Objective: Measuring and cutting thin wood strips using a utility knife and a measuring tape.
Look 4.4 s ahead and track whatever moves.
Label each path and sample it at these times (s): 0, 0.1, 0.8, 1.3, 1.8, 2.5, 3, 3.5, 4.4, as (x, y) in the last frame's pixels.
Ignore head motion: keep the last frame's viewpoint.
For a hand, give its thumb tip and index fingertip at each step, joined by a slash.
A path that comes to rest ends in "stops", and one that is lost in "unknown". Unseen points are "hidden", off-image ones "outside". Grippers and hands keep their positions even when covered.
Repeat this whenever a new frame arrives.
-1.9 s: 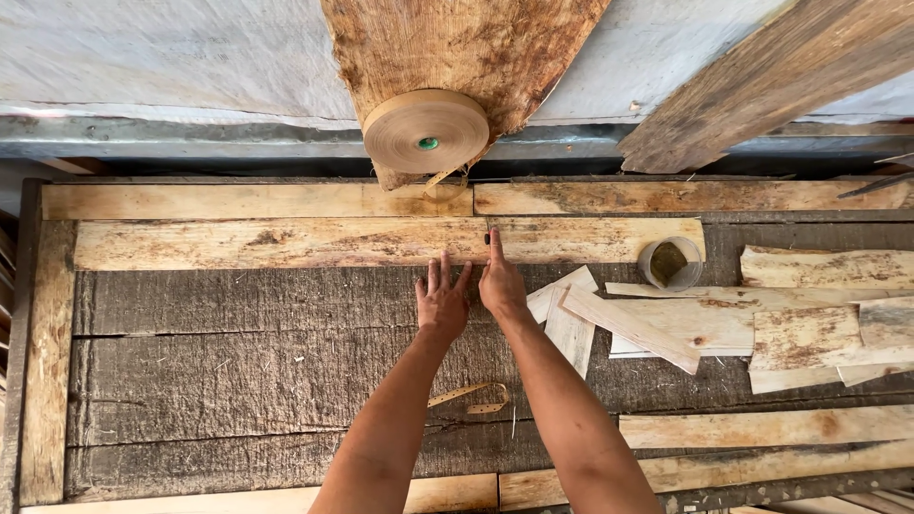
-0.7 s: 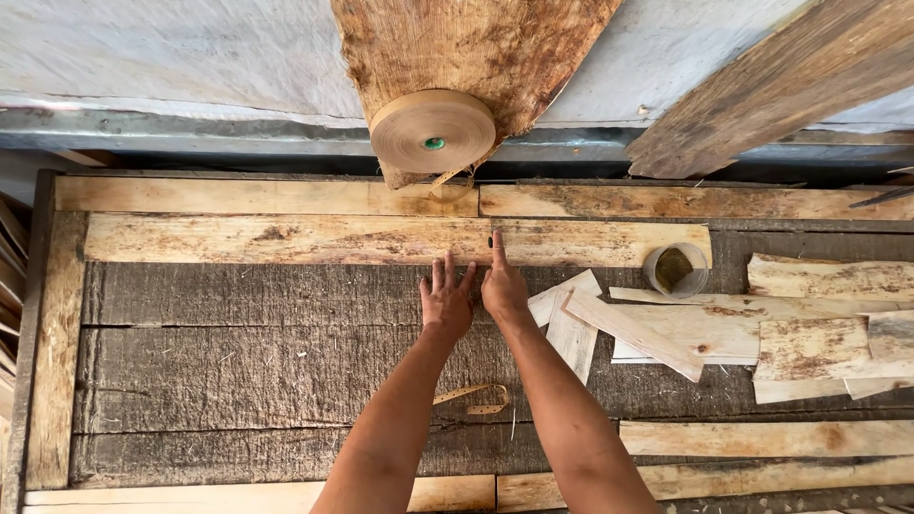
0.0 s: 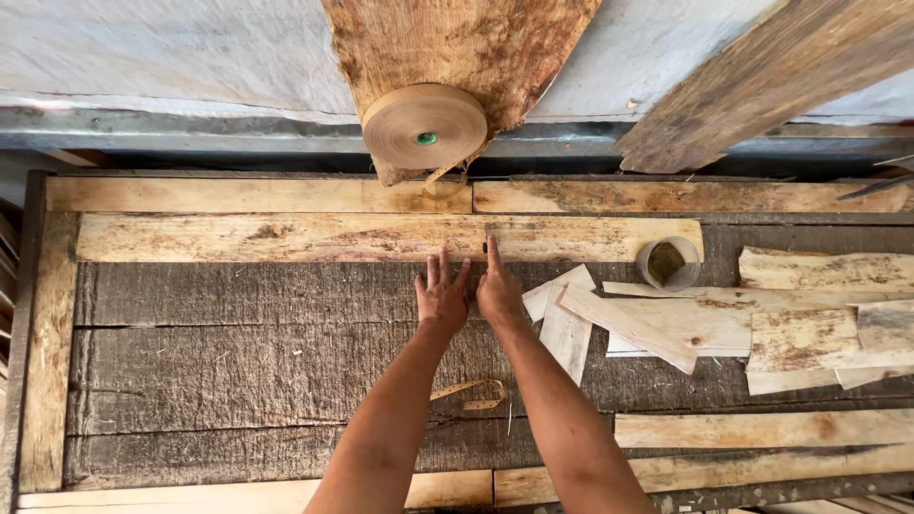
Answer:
red utility knife: (486, 247) (485, 251) (484, 264) (483, 278) (493, 276) (489, 237) (487, 231) (487, 241) (485, 249)
left hand: (452, 301)/(467, 257) (453, 302)/(468, 258) (466, 299)/(467, 258) (457, 303)/(466, 258) (456, 301)/(465, 256) (456, 300)/(467, 256) (458, 298)/(467, 255) (459, 301)/(467, 256) (480, 300)/(470, 256)
right hand: (486, 274)/(498, 235) (485, 277)/(499, 239) (486, 289)/(497, 250) (484, 306)/(496, 267) (492, 295)/(508, 261) (489, 254)/(503, 221) (490, 248)/(502, 220) (487, 262)/(501, 225) (485, 269)/(496, 233)

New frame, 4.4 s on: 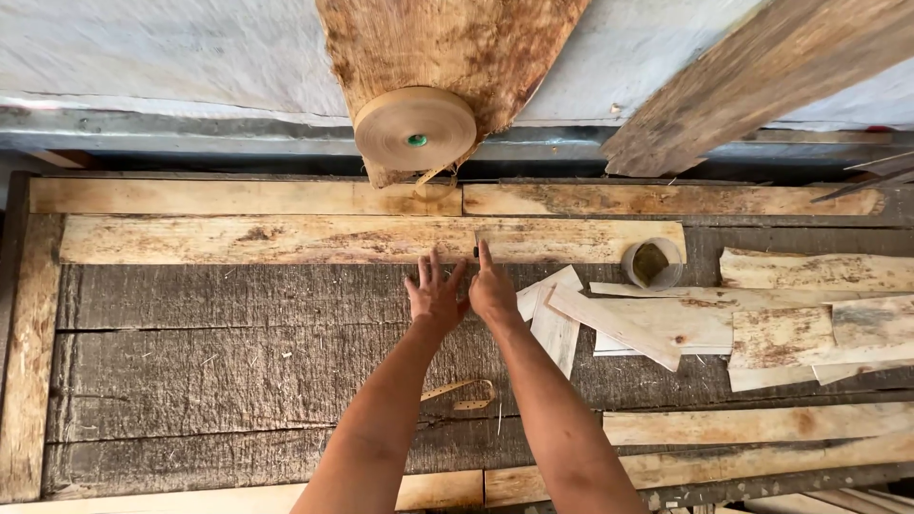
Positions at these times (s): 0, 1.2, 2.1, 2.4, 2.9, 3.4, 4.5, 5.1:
red utility knife: (477, 253) (479, 288) (479, 249) (479, 245) (476, 270) (481, 303) (474, 252) (478, 287)
left hand: (472, 304)/(463, 260) (465, 301)/(463, 260) (452, 302)/(463, 262) stops
right hand: (478, 273)/(488, 237) (479, 314)/(492, 275) (478, 265)/(493, 229) (478, 263)/(493, 229) (477, 294)/(489, 256) (480, 326)/(494, 293) (474, 276)/(486, 237) (477, 315)/(492, 277)

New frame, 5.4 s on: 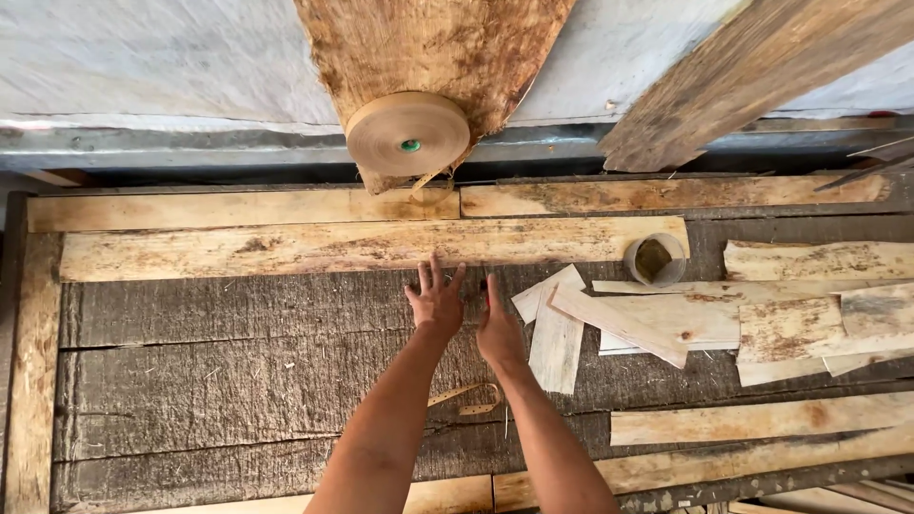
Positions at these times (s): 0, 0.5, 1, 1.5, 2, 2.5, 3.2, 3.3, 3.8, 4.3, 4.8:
red utility knife: (484, 288) (476, 247) (474, 248) (477, 273) (483, 303) (478, 245) (476, 248) (477, 255) (485, 308) (511, 280) (512, 334)
short yellowish wood strip: (580, 238) (580, 238) (580, 238) (580, 238) (580, 238) (580, 238) (580, 238) (580, 238) (580, 238) (587, 246) (581, 278)
right hand: (484, 310)/(498, 275) (476, 263)/(488, 229) (473, 271)/(485, 233) (477, 299)/(487, 259) (483, 327)/(495, 291) (479, 262)/(491, 227) (477, 265)/(487, 234) (477, 275)/(484, 239) (491, 336)/(494, 294) (512, 302)/(522, 265) (516, 358)/(522, 320)

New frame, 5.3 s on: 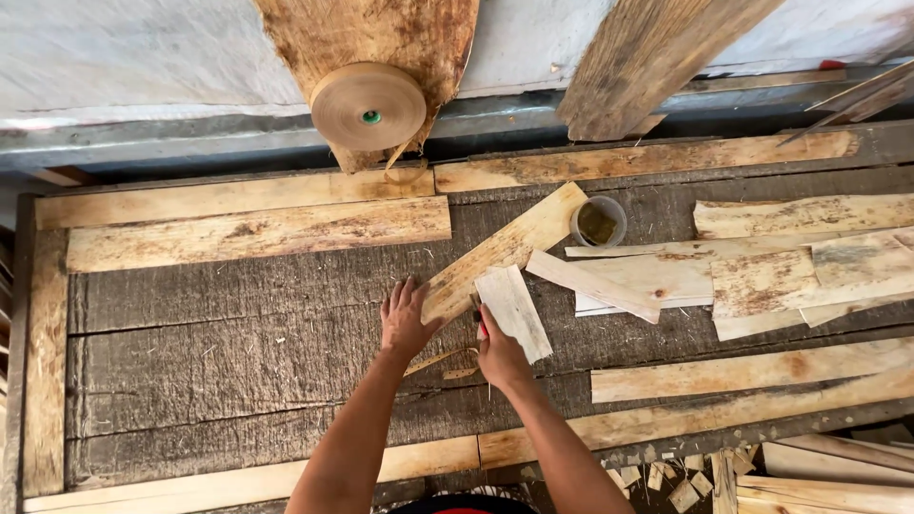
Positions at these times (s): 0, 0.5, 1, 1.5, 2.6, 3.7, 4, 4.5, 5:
red utility knife: (480, 323) (509, 327) (463, 318) (401, 319) (364, 323) (261, 316) stops
short yellowish wood strip: (500, 257) (479, 264) (385, 298) (338, 304) (296, 306) (162, 296) (156, 292) stops
left hand: (438, 315)/(422, 279) (419, 335)/(408, 286) (364, 333)/(351, 295) (307, 341)/(305, 311) (299, 357)/(272, 327) (187, 342)/(160, 309) stops
right hand: (484, 340)/(489, 305) (512, 346)/(520, 309) (467, 338)/(474, 303) (403, 338)/(409, 302) (367, 341)/(372, 305) (267, 334)/(269, 297) (262, 334)/(274, 296) (257, 332)/(264, 296) (260, 331)/(272, 295)

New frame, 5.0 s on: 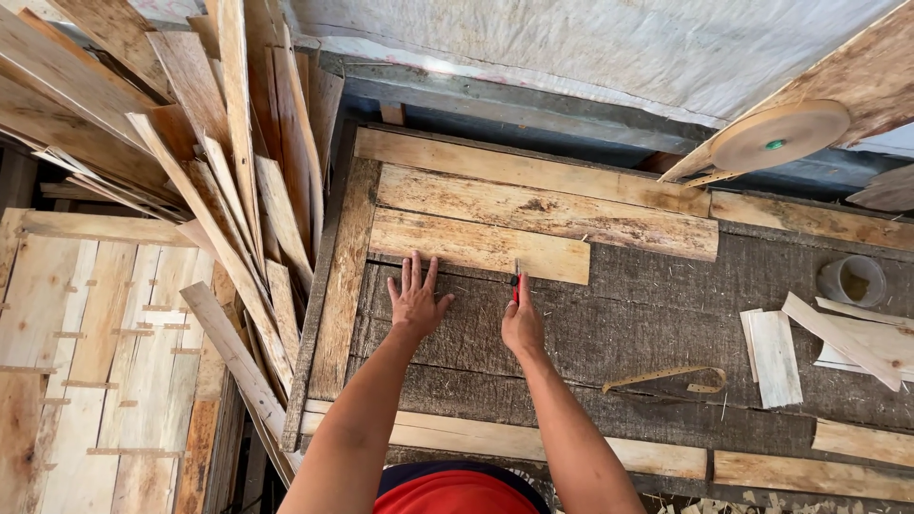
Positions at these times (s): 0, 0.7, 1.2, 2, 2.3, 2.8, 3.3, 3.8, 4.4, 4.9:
red utility knife: (516, 284) (515, 285) (515, 284) (516, 286) (520, 281) (516, 239) (499, 268) (500, 269) (505, 269) (518, 275)
left hand: (454, 293)/(433, 254) (454, 292)/(434, 254) (450, 289)/(433, 253) (484, 255)/(475, 210) (482, 256)/(473, 213) (482, 256)/(473, 213) (475, 274)/(473, 213) (477, 274)/(473, 214) (476, 273)/(473, 215) (496, 302)/(487, 282)
right hand: (513, 303)/(532, 273) (513, 303)/(532, 275) (513, 303)/(532, 274) (515, 305)/(531, 279) (517, 299)/(537, 270) (514, 256)/(531, 222) (498, 289)/(511, 259) (499, 287)/(514, 257) (505, 290)/(520, 258) (516, 298)/(535, 265)

